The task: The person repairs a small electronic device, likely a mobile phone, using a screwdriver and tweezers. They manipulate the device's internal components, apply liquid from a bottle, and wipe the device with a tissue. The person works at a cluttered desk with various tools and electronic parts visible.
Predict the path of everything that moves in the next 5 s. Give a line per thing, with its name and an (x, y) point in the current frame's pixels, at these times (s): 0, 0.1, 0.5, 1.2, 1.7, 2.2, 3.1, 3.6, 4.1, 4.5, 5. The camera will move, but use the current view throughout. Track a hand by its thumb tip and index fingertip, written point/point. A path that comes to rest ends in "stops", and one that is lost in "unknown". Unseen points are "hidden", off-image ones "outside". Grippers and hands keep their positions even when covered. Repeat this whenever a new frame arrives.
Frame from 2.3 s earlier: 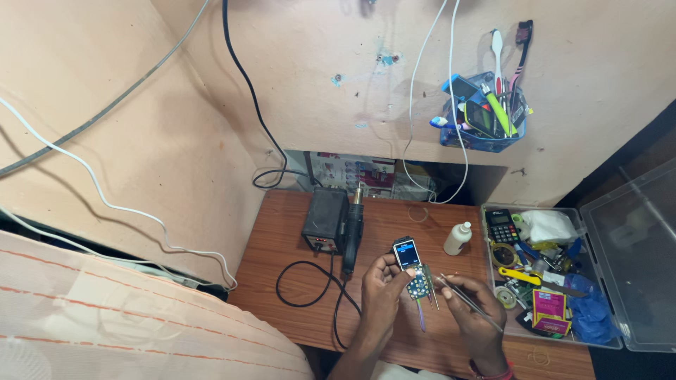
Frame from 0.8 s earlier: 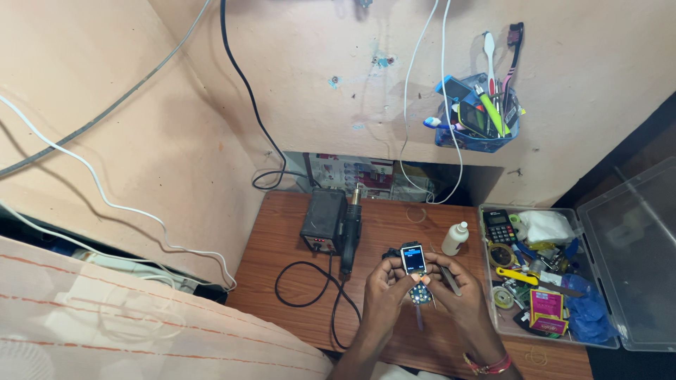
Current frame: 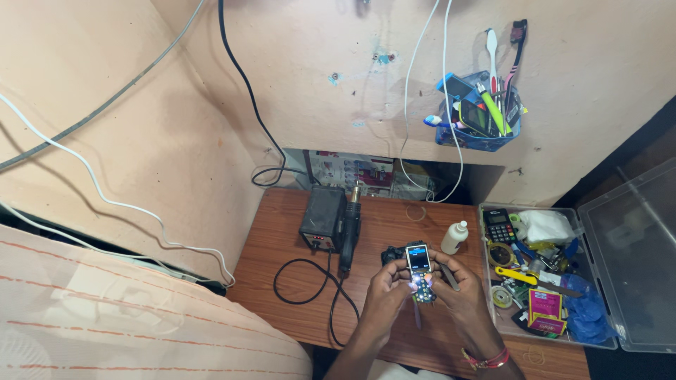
phone circuit board with screen: (420, 273) (420, 274) (419, 275) (414, 273) (407, 267) stops
metal tweezers: (449, 277) (448, 277) (448, 277) (461, 276) (470, 291) (458, 295) (460, 294) (457, 306) (457, 307) (457, 309) (461, 302)
left hand: (414, 284)/(418, 265) (415, 284)/(418, 265) (419, 284)/(417, 265) (413, 282)/(409, 261) (406, 278)/(403, 257) stops
right hand: (427, 278)/(426, 255) (427, 280)/(426, 255) (427, 280)/(427, 256) (440, 279)/(442, 246) (463, 286)/(449, 274) (437, 292)/(439, 280) (439, 289)/(440, 277) (432, 304)/(434, 292) (432, 302)/(434, 293) (433, 305)/(433, 295) (436, 298)/(438, 288)

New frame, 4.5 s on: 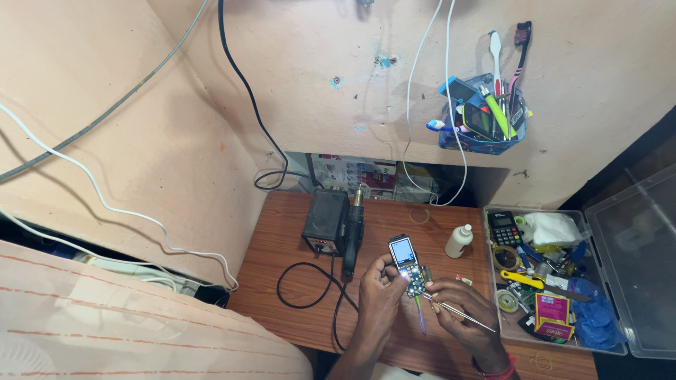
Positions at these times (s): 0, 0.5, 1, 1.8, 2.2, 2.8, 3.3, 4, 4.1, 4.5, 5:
metal tweezers: (459, 312) (464, 306) (465, 299) (465, 300) (455, 314) (454, 314) (454, 314) (456, 312) (455, 312) (453, 313) (464, 298)
right hand: (435, 308)/(435, 298) (438, 302)/(440, 292) (441, 292)/(442, 279) (442, 294)/(442, 281) (430, 311)/(428, 300) (428, 311)/(426, 300) (431, 311)/(428, 300) (430, 309)/(430, 298) (430, 310)/(430, 299) (428, 311)/(425, 301) (442, 294)/(442, 283)

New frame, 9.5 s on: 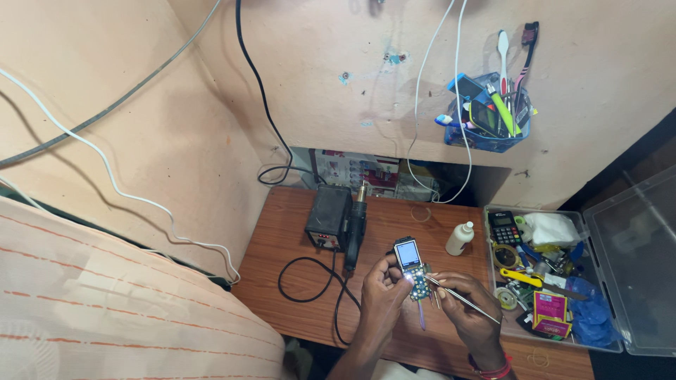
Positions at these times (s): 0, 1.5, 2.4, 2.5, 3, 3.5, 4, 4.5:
metal tweezers: (465, 301) (457, 303) (458, 299) (458, 299) (466, 297) (463, 298) (468, 295) (458, 284)

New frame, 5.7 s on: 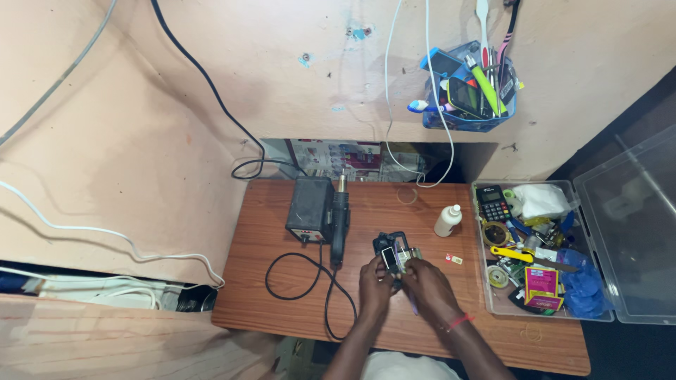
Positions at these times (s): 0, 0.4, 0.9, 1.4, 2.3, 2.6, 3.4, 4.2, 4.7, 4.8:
phone circuit board with screen: (392, 267) (399, 265) (373, 261) (390, 273) (365, 274) (349, 285) (342, 287) (341, 286) (351, 281) (364, 279)
green and purple toothbrush: (413, 303) (413, 303) (402, 267) (404, 267) (374, 271) (357, 280) (349, 284) (347, 283) (358, 275) (372, 272)
small white spray bottle: (448, 221) (448, 221) (448, 221) (448, 221) (408, 246) (388, 257) (377, 261) (377, 262) (419, 226) (437, 221)
left hand: (392, 274)/(384, 256) (393, 264)/(394, 250) (367, 257)/(371, 244) (403, 267)/(400, 257) (379, 263)/(380, 259) (363, 270)/(364, 264) (355, 272)/(357, 269) (355, 272)/(357, 269) (363, 267)/(363, 264) (375, 264)/(376, 258)
right hand: (404, 275)/(409, 271) (413, 272)/(407, 267) (401, 286)/(410, 282) (407, 275)/(412, 278) (397, 249)/(404, 210) (379, 259)/(374, 217) (366, 258)/(364, 222) (370, 256)/(368, 223) (411, 221)/(425, 186) (427, 213)/(445, 184)

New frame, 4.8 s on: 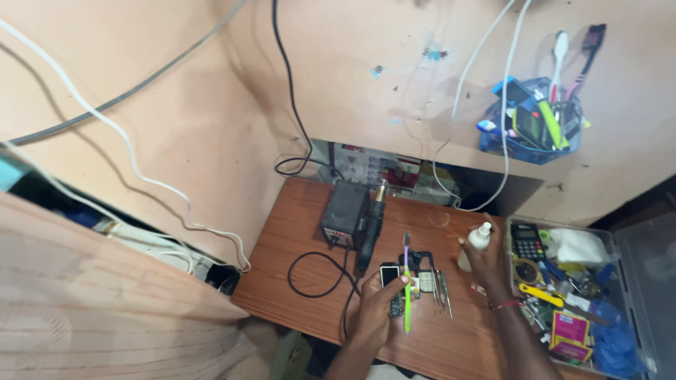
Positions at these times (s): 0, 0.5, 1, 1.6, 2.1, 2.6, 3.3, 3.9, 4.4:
phone circuit board with screen: (392, 289) (427, 285) (439, 276) (432, 274) (424, 274) (424, 278) (426, 277) (425, 271) (423, 268)
green and purple toothbrush: (407, 283) (443, 278) (479, 266) (473, 291) (465, 291) (462, 288) (477, 276) (476, 297) (480, 287)
left hand: (406, 277)/(407, 272) (442, 275)/(442, 270) (414, 250)/(448, 254) (398, 246)/(441, 245) (389, 248)/(432, 247) (391, 251)/(433, 250) (394, 251)/(434, 250) (392, 241)/(433, 242) (392, 241)/(432, 242)
right hand: (460, 239)/(484, 213) (487, 267)/(508, 252) (482, 283)/(479, 268) (498, 310)/(490, 288) (478, 301)/(477, 282) (479, 301)/(478, 282) (487, 293)/(483, 279) (490, 301)/(483, 288) (489, 298)/(483, 280)

